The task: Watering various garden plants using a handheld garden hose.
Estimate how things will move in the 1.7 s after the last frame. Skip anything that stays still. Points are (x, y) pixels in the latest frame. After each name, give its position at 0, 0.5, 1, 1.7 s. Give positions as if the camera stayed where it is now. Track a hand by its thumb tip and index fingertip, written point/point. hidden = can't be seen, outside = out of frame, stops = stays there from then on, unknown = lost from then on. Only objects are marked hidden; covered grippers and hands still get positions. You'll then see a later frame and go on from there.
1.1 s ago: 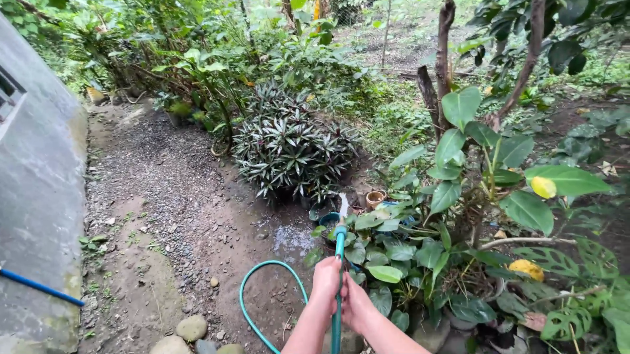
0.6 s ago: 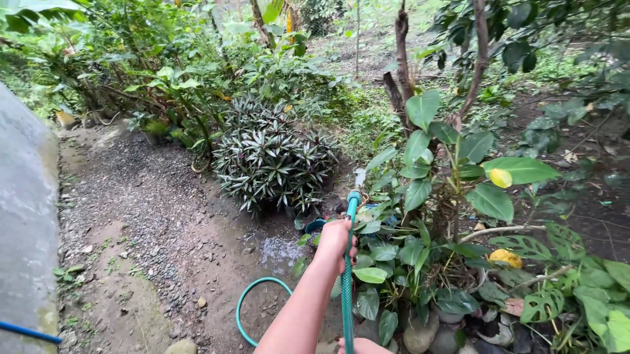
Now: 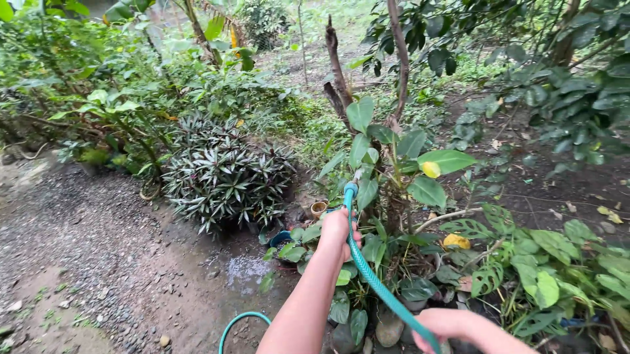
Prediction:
green garden hose: (351, 239) (349, 230) (322, 270) (297, 289)
left hand: (343, 211)/(355, 215) (338, 203)/(352, 206) (320, 250)/(329, 257) (296, 309)/(307, 307)
right hand: (414, 331)/(426, 348) (431, 322)/(451, 346) (331, 227)/(317, 247) (300, 260)/(292, 262)

